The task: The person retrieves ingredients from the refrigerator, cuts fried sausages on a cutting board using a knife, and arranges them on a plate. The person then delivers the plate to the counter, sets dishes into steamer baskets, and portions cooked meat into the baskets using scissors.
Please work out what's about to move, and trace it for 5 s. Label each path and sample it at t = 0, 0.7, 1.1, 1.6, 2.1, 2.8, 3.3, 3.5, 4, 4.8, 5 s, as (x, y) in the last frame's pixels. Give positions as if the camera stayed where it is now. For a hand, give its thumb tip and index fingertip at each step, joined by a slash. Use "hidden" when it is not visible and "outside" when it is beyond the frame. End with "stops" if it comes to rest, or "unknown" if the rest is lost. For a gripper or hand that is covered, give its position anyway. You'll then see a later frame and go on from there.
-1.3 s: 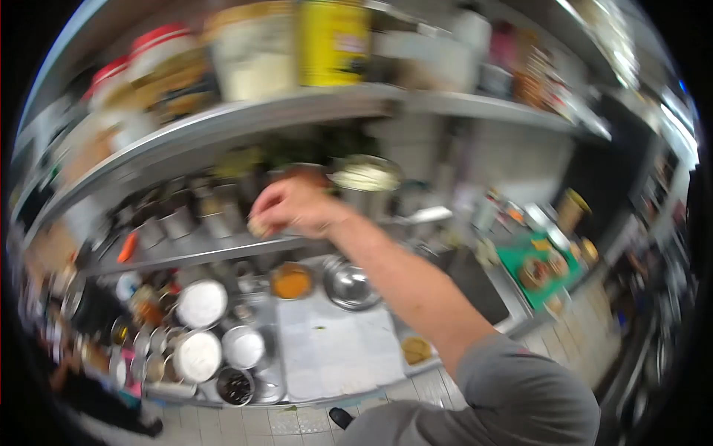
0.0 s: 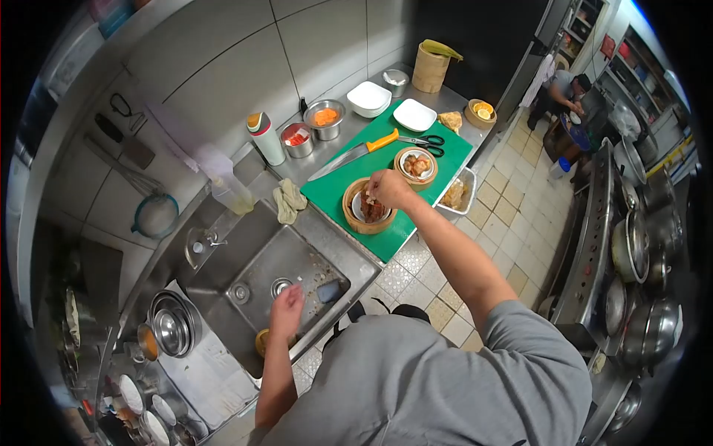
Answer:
left hand: (303, 295)/(299, 283) (364, 205)/(361, 195) (375, 202)/(362, 189) (227, 253)/(229, 257) (206, 257)/(211, 253) (206, 248)/(210, 243) (240, 242)/(222, 234) (288, 256)/(278, 257) (312, 278)/(304, 279) (378, 214)/(365, 216) (377, 220)/(364, 220)
right hand: (373, 188)/(372, 185) (422, 142)/(416, 141) (420, 146)/(419, 146) (419, 148)/(407, 135) (273, 259)/(269, 256) (254, 251)/(257, 252) (471, 197)/(471, 199) (454, 182)/(455, 180) (425, 174)/(425, 171) (430, 137)/(424, 133) (425, 147)/(413, 148)

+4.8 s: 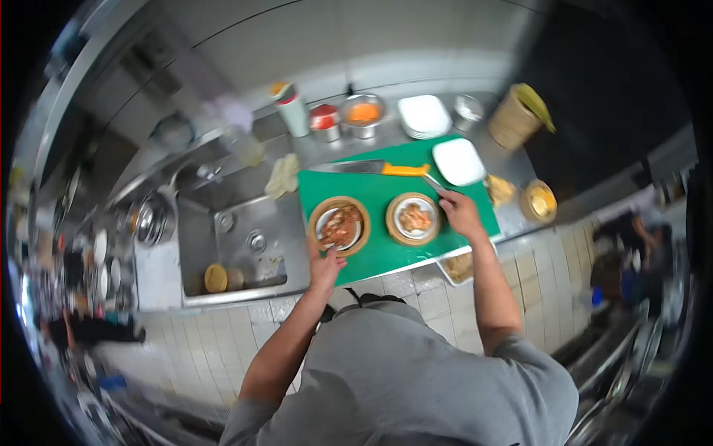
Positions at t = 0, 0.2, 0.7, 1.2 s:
bamboo steamer with dark braised meat: (340, 226) (346, 227) (321, 275) (355, 310)
bamboo steamer with light meat pieces: (413, 219) (413, 222) (417, 218) (502, 335)
left hand: (336, 245)/(327, 237) (336, 248)/(326, 239) (310, 293)/(294, 277) (339, 327)/(336, 299)
right hand: (442, 201)/(442, 192) (432, 207)/(421, 200) (436, 206)/(428, 203) (520, 345)/(521, 336)

